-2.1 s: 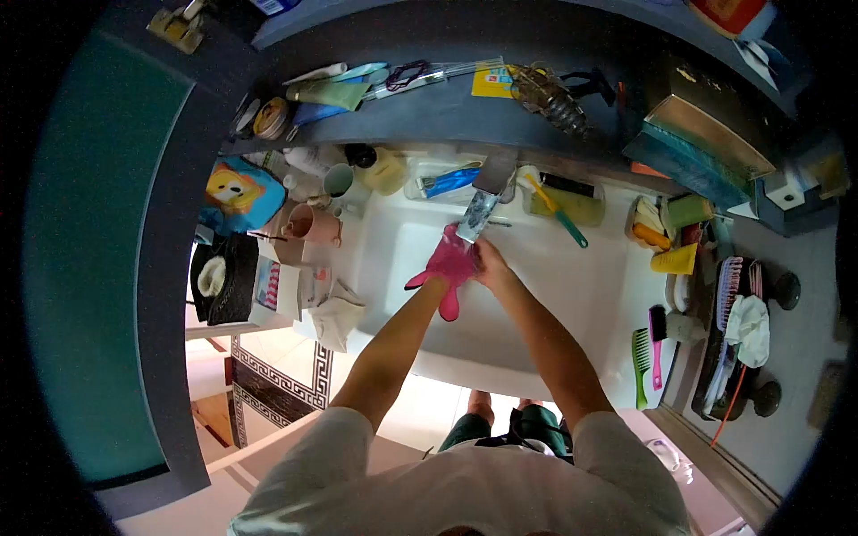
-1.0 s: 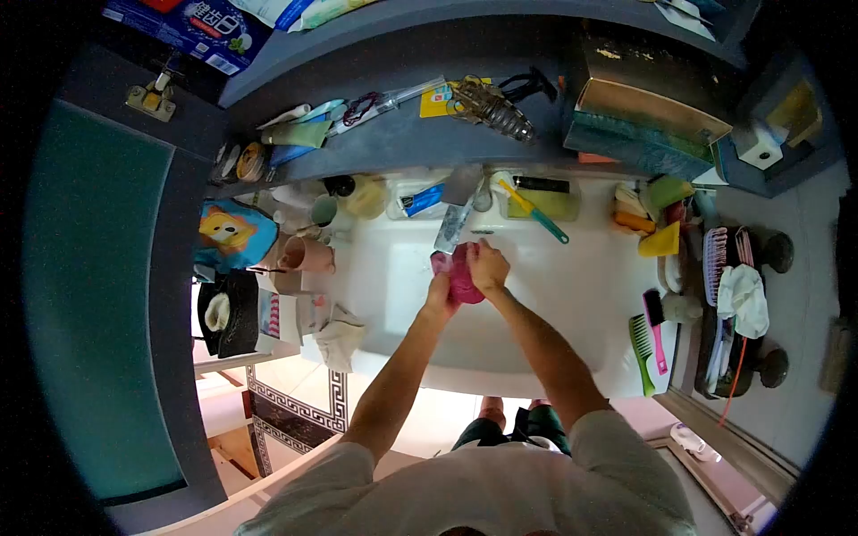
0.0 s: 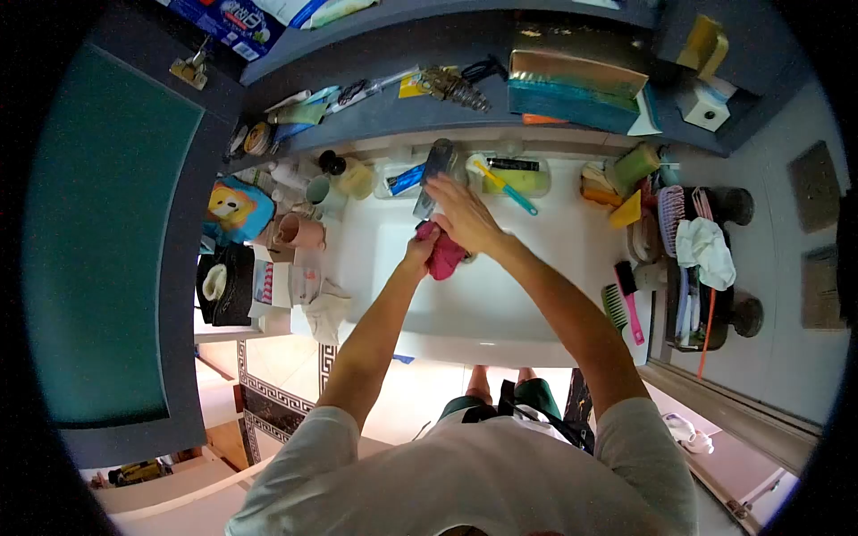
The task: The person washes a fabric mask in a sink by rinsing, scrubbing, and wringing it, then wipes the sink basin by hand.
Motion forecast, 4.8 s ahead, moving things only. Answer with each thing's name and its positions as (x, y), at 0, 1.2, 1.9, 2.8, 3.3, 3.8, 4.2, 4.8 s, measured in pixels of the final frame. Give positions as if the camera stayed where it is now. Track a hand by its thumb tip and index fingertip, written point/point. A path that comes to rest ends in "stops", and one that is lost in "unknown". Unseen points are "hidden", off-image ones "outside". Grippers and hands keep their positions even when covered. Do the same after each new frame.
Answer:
pink and black cloth: (442, 251) (521, 274) (533, 239) (507, 284) (461, 282) (374, 234) (348, 241) (406, 285)
left hand: (437, 227)/(440, 226) (523, 246)/(519, 246) (523, 222)/(540, 221) (509, 270)/(505, 261) (486, 231)/(481, 242) (365, 202)/(370, 216) (338, 216)/(341, 223) (382, 260)/(385, 262)
right hand: (443, 214)/(431, 187) (535, 239)/(523, 243) (524, 233)/(534, 230) (538, 248)/(499, 249) (454, 313)/(444, 295) (368, 270)/(378, 244) (345, 277)/(355, 253) (468, 241)/(472, 216)

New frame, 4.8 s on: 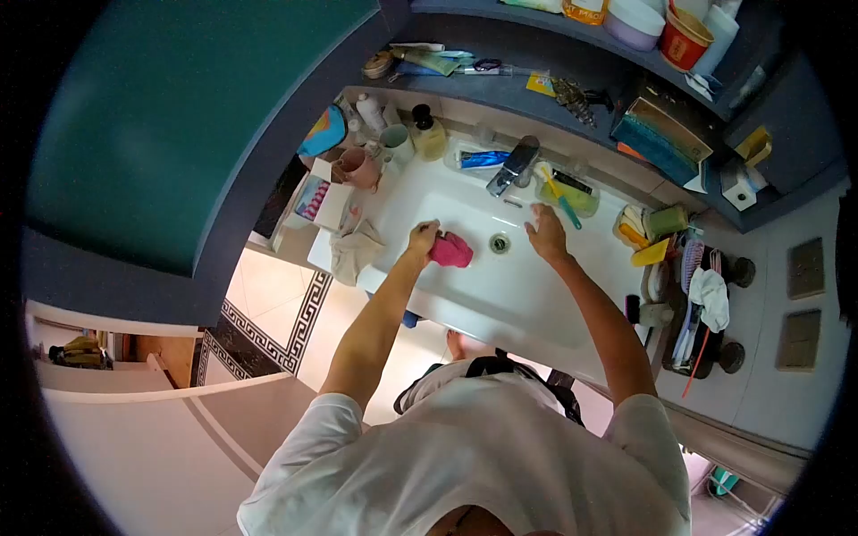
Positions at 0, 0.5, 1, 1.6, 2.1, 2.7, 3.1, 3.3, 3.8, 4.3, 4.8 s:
pink and black cloth: (450, 249) (473, 237) (474, 248) (543, 273) (589, 257) (538, 261) (534, 261) (516, 276) (548, 264) (537, 258) (522, 252)
left hand: (438, 219)/(439, 222) (448, 225)/(457, 220) (456, 241)/(465, 229) (546, 262)/(557, 250) (545, 205)/(553, 195) (456, 232)/(475, 230) (465, 231)/(460, 218) (463, 260)/(463, 255) (472, 218)/(474, 205) (465, 225)/(465, 219) (467, 219)/(465, 214)
right hand: (524, 228)/(533, 209) (516, 168)/(521, 147) (505, 177)/(512, 161) (558, 258)/(561, 253) (630, 238)/(631, 231) (597, 248)/(596, 235) (623, 254)/(625, 241) (583, 271)/(581, 261) (624, 280)/(623, 266) (592, 248)/(594, 246) (587, 248)/(587, 242)

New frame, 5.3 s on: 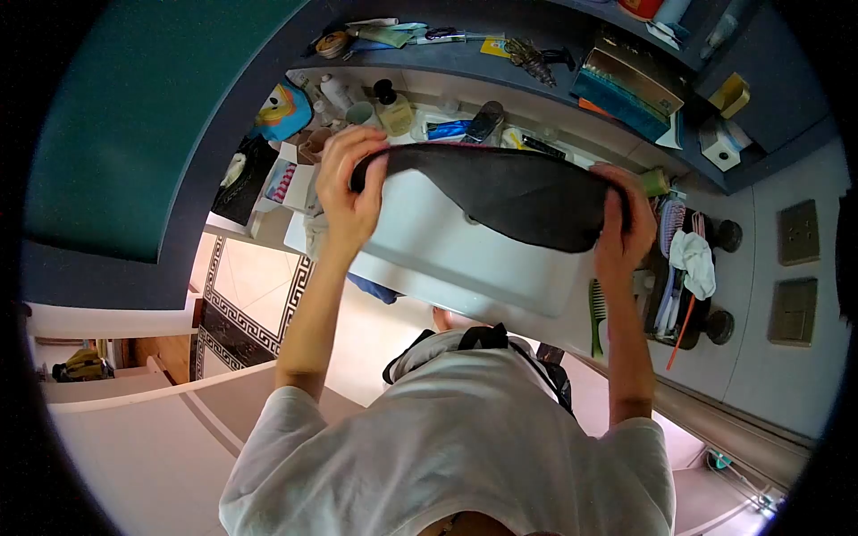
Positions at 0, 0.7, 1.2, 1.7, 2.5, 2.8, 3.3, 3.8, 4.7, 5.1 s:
pink and black cloth: (503, 192) (463, 226) (409, 240) (421, 241) (407, 222) (413, 220) (447, 230) (459, 224) (462, 224) (469, 219)
left hand: (389, 163)/(391, 149) (386, 202)/(385, 196) (375, 227)/(376, 219) (382, 222)/(387, 212) (352, 196)/(363, 188) (354, 209)/(366, 203) (354, 223)/(368, 217) (410, 204)/(409, 207) (411, 205)/(410, 201) (394, 194)/(397, 192)
right hand: (595, 196)/(599, 176) (538, 215)/(540, 214) (421, 331)/(395, 301) (488, 199)/(476, 197) (517, 164)/(535, 183) (513, 168)/(526, 182) (524, 177)/(518, 179) (516, 218)/(526, 224) (518, 215)/(521, 217) (530, 201)/(536, 213)

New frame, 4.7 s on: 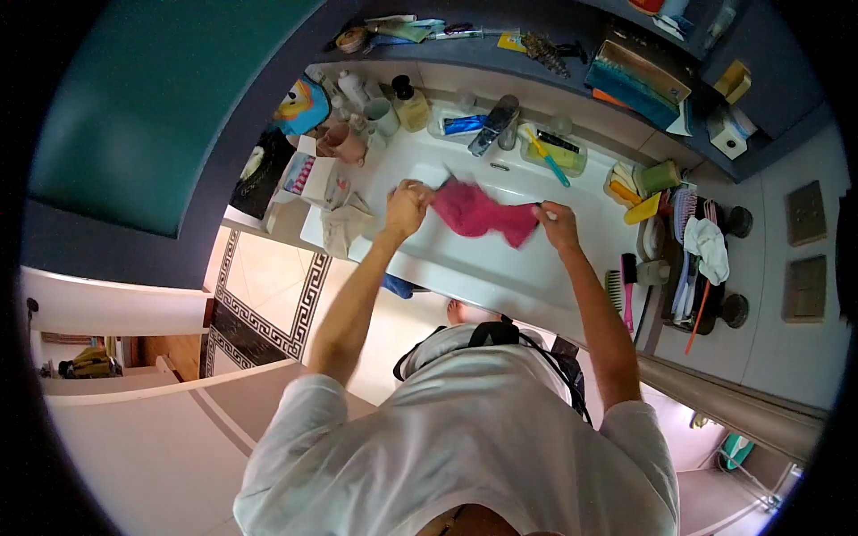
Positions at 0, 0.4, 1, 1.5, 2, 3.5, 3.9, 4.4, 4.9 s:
pink and black cloth: (481, 213) (489, 207) (484, 220) (464, 210) (397, 233) (408, 252) stops
left hand: (431, 195)/(430, 191) (415, 183)/(418, 182) (433, 200)/(430, 198) (453, 215)/(448, 199) (364, 215)/(367, 208) (398, 236)/(388, 236) stops
right hand: (536, 204)/(539, 207) (548, 189)/(554, 201) (542, 218)/(545, 219) (483, 217)/(486, 215) (501, 148)/(507, 132) (492, 170)/(488, 174) (460, 157)/(450, 161) (483, 199)/(474, 200) (396, 209)/(391, 211)

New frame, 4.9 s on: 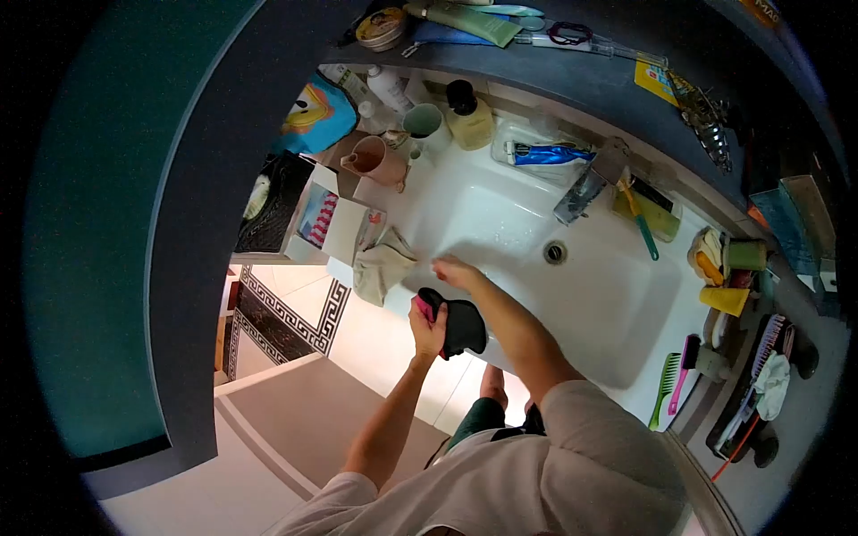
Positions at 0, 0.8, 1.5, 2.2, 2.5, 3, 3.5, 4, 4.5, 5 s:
pink and black cloth: (453, 324) (452, 325) (494, 287) (553, 259) (551, 259) (634, 308) (642, 303) (611, 304) (559, 313) (622, 300)
left hand: (442, 303)/(433, 300) (440, 306)/(433, 300) (488, 259)/(483, 252) (561, 246)/(561, 233) (560, 236)/(556, 228) (641, 305)/(643, 296) (549, 314)/(551, 307) (510, 318)/(512, 313) (495, 322)/(498, 317) (479, 306)/(482, 302)
right hand: (444, 250)/(437, 252) (489, 301)/(494, 304) (532, 235)/(524, 238) (608, 212)/(612, 174) (603, 220)/(612, 177) (652, 301)/(634, 299) (640, 321)/(643, 300) (611, 313)/(626, 289) (538, 315)/(567, 307) (618, 299)/(639, 283)

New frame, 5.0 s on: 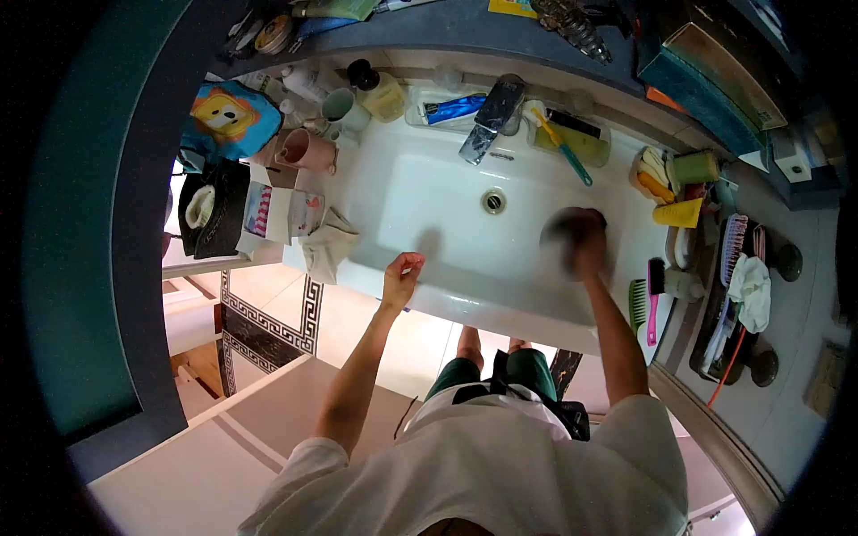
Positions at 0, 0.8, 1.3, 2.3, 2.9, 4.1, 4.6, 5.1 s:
pink and black cloth: (572, 237) (412, 230) (479, 209) (430, 257) (524, 244) (491, 218) (540, 217) (384, 214)
left hand: (419, 263)/(421, 259) (392, 265)/(393, 257) (410, 271)/(413, 262) (415, 259)/(416, 256) (425, 267)/(428, 264) (434, 276)/(438, 268) (424, 278)/(427, 270) (386, 261)/(387, 252)
right hand: (568, 236)/(587, 218) (403, 265)/(393, 252) (487, 237)/(478, 224) (433, 271)/(414, 258) (545, 259)/(533, 253) (508, 229)/(490, 209) (534, 235)/(546, 210) (395, 244)/(399, 215)

